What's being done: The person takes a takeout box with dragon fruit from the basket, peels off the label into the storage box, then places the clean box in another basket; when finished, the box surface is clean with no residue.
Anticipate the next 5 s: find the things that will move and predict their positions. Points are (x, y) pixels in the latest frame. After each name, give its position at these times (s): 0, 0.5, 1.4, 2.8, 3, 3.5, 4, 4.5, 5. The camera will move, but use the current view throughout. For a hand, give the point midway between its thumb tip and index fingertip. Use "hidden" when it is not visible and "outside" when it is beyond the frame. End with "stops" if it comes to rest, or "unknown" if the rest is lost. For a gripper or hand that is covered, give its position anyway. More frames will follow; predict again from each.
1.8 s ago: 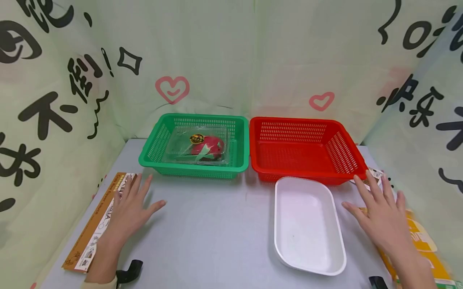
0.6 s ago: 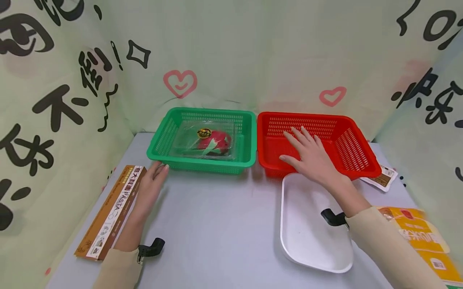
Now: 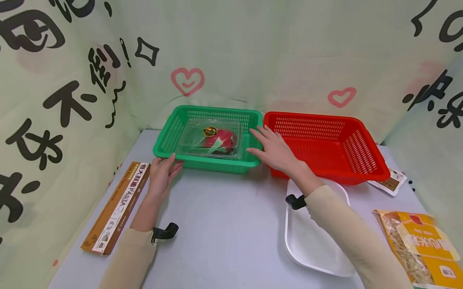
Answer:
clear plastic box with dragon fruit: (211, 139) (211, 139) (207, 139) (211, 132) (218, 133) (229, 133) (231, 146) (236, 168) (231, 200)
black and gold oval label: (211, 132) (211, 132) (206, 133) (210, 125) (217, 125) (232, 124) (234, 136) (237, 158) (231, 188)
right hand: (255, 140) (243, 136) (235, 134) (245, 127) (254, 128) (273, 132) (279, 145) (284, 166) (279, 192)

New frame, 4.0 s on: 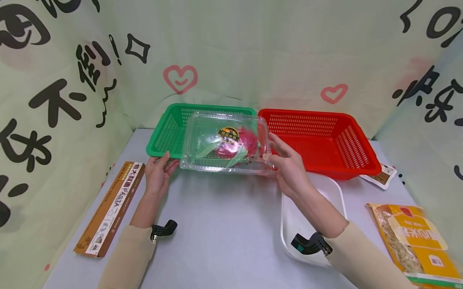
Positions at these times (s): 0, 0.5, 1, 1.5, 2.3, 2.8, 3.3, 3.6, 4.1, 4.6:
clear plastic box with dragon fruit: (226, 144) (231, 166) (227, 198) (222, 199) stops
black and gold oval label: (229, 134) (232, 156) (227, 185) (221, 191) (217, 191) stops
left hand: (176, 150) (176, 150) (176, 151) (176, 150) (176, 151) (188, 166) (200, 182) (206, 190) (208, 194) (208, 193)
right hand: (273, 142) (279, 162) (275, 189) (266, 194) (262, 203) (263, 200) (257, 186) (243, 183) (222, 185) (216, 185)

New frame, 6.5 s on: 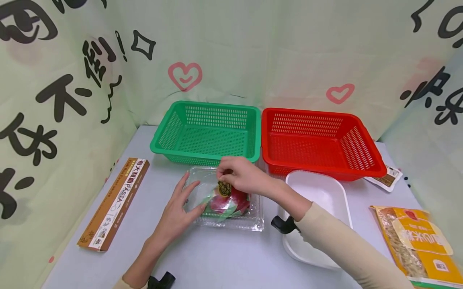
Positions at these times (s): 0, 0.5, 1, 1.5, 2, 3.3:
black and gold oval label: (224, 188) (240, 181) (263, 181) (293, 188) (309, 201) (312, 211)
right hand: (226, 180) (245, 173) (267, 173) (297, 180) (310, 193) (318, 188)

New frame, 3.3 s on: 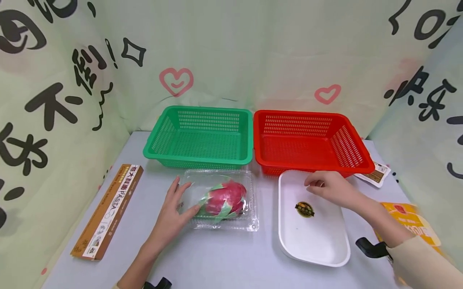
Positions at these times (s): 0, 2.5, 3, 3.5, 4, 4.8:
clear plastic box with dragon fruit: (218, 200) (217, 199) (218, 200) (231, 188) (250, 164) (287, 137)
left hand: (203, 193) (189, 192) (189, 190) (198, 178) (218, 157) (257, 130)

